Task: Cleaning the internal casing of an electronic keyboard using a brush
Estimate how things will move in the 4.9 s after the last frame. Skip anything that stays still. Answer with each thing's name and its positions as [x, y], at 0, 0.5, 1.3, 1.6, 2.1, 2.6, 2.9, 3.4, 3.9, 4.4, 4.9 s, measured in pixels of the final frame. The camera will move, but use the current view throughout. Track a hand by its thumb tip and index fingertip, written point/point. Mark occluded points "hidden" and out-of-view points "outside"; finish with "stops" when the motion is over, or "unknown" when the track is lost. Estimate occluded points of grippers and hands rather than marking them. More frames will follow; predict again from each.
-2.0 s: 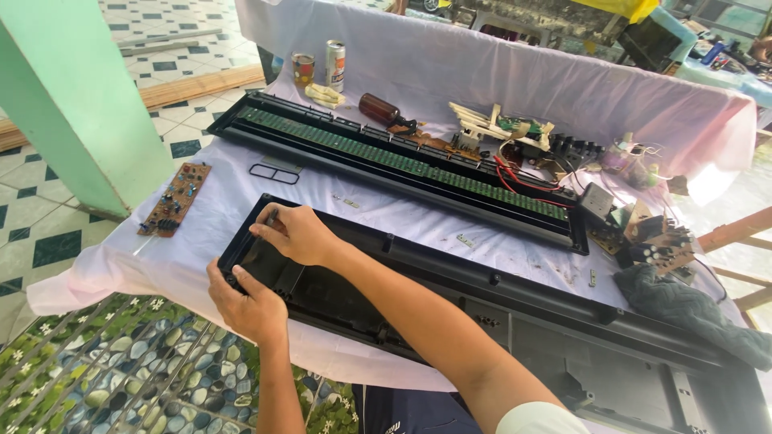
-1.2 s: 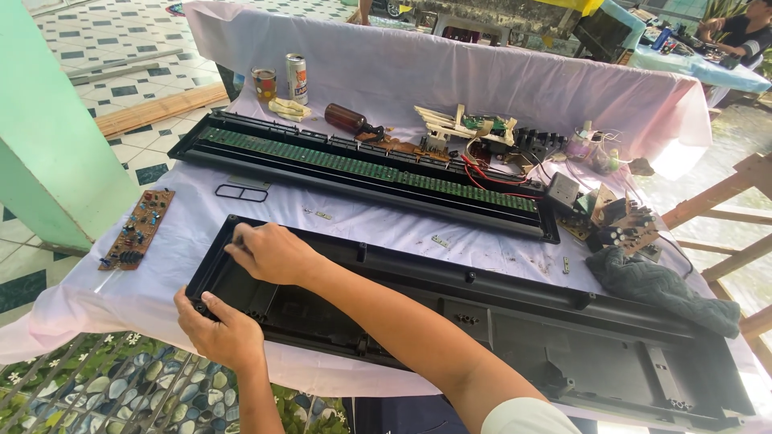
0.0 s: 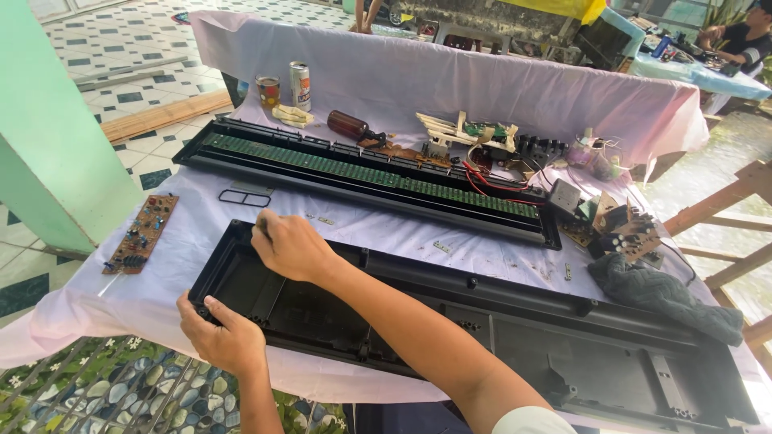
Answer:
small dark-handled paintbrush: [264, 229] [275, 226] [235, 270] [237, 268] [247, 272] [247, 271] [252, 276] [250, 259] [265, 241] [269, 257] [281, 279]
right hand: [256, 230]/[265, 233] [268, 226]/[274, 230] [222, 268]/[224, 274] [225, 266]/[232, 269] [231, 274]/[248, 284] [236, 261]/[241, 269] [238, 273]/[249, 282] [244, 244]/[248, 252] [251, 244]/[256, 245] [258, 254]/[263, 252] [270, 271]/[275, 271]

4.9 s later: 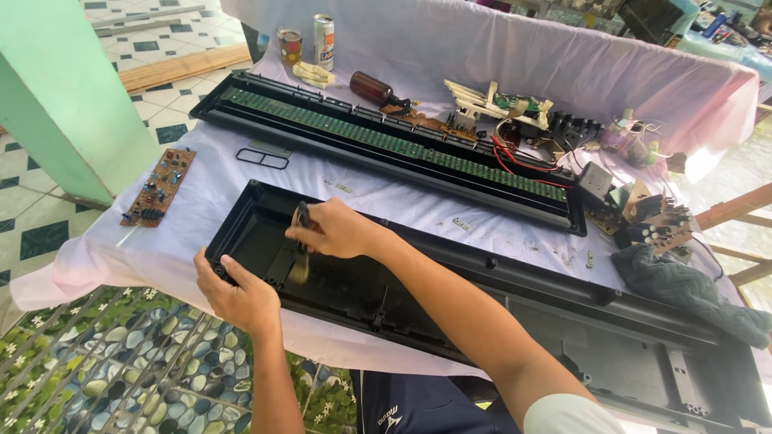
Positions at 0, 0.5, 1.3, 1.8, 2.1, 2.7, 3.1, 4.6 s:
small dark-handled paintbrush: [302, 244] [309, 252] [305, 255] [288, 245] [295, 246] [320, 210] [274, 226] [255, 223]
right hand: [291, 235]/[296, 235] [300, 247]/[297, 247] [299, 252]/[298, 255] [278, 238]/[278, 243] [290, 235]/[292, 239] [310, 210]/[309, 210] [267, 217]/[265, 222] [227, 223]/[245, 231]

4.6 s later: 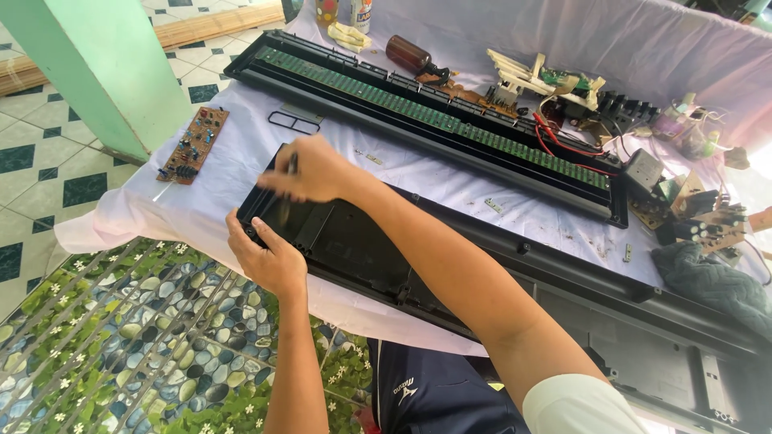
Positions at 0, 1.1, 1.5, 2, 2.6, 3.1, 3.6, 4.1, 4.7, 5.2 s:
small dark-handled paintbrush: [288, 184] [294, 158] [299, 164] [338, 166] [308, 161] [306, 171] [292, 197] [299, 183] [343, 211] [361, 194]
right hand: [261, 183]/[278, 192] [281, 156]/[306, 163] [273, 146]/[303, 168] [317, 140]/[339, 172] [286, 147]/[305, 172] [290, 150]/[303, 176] [268, 173]/[283, 202] [279, 169]/[294, 189] [324, 192]/[336, 212] [343, 183]/[355, 198]

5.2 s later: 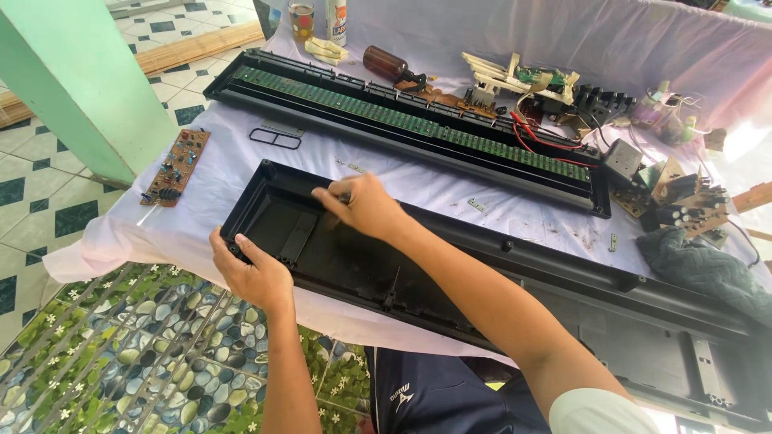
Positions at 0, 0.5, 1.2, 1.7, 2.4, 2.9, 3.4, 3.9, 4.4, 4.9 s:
small dark-handled paintbrush: [338, 205] [329, 233] [325, 227] [326, 209] [335, 201] [332, 221] [321, 226] [344, 213] [337, 247] [347, 211]
right hand: [318, 196]/[332, 209] [307, 218]/[321, 237] [314, 211]/[324, 229] [312, 201]/[321, 212] [326, 201]/[331, 203] [326, 222]/[332, 226] [313, 222]/[318, 232] [336, 213]/[343, 216] [314, 236]/[332, 248] [329, 196]/[344, 213]

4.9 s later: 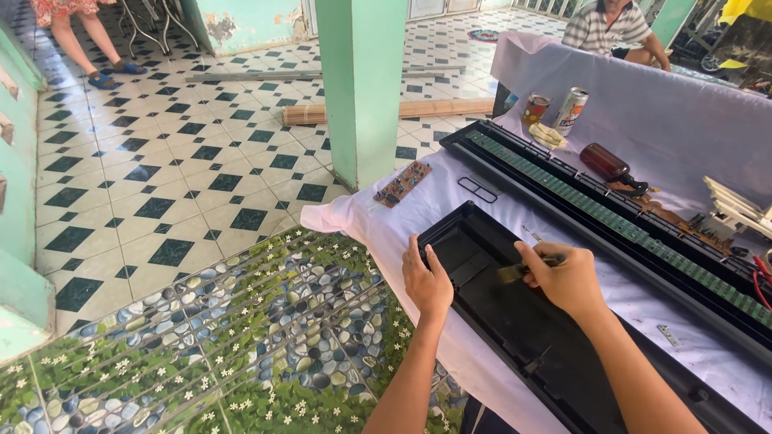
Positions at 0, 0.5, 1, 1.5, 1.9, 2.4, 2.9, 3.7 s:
small dark-handled paintbrush: [530, 268] [518, 292] [532, 308] [557, 282] [539, 266] [532, 274] [525, 270] [532, 269]
right hand: [519, 248]/[525, 267] [508, 276]/[515, 293] [524, 280]/[527, 302] [549, 260]/[555, 279] [520, 258]/[525, 263] [524, 258]/[527, 277] [515, 257]/[523, 274] [521, 252]/[536, 276]

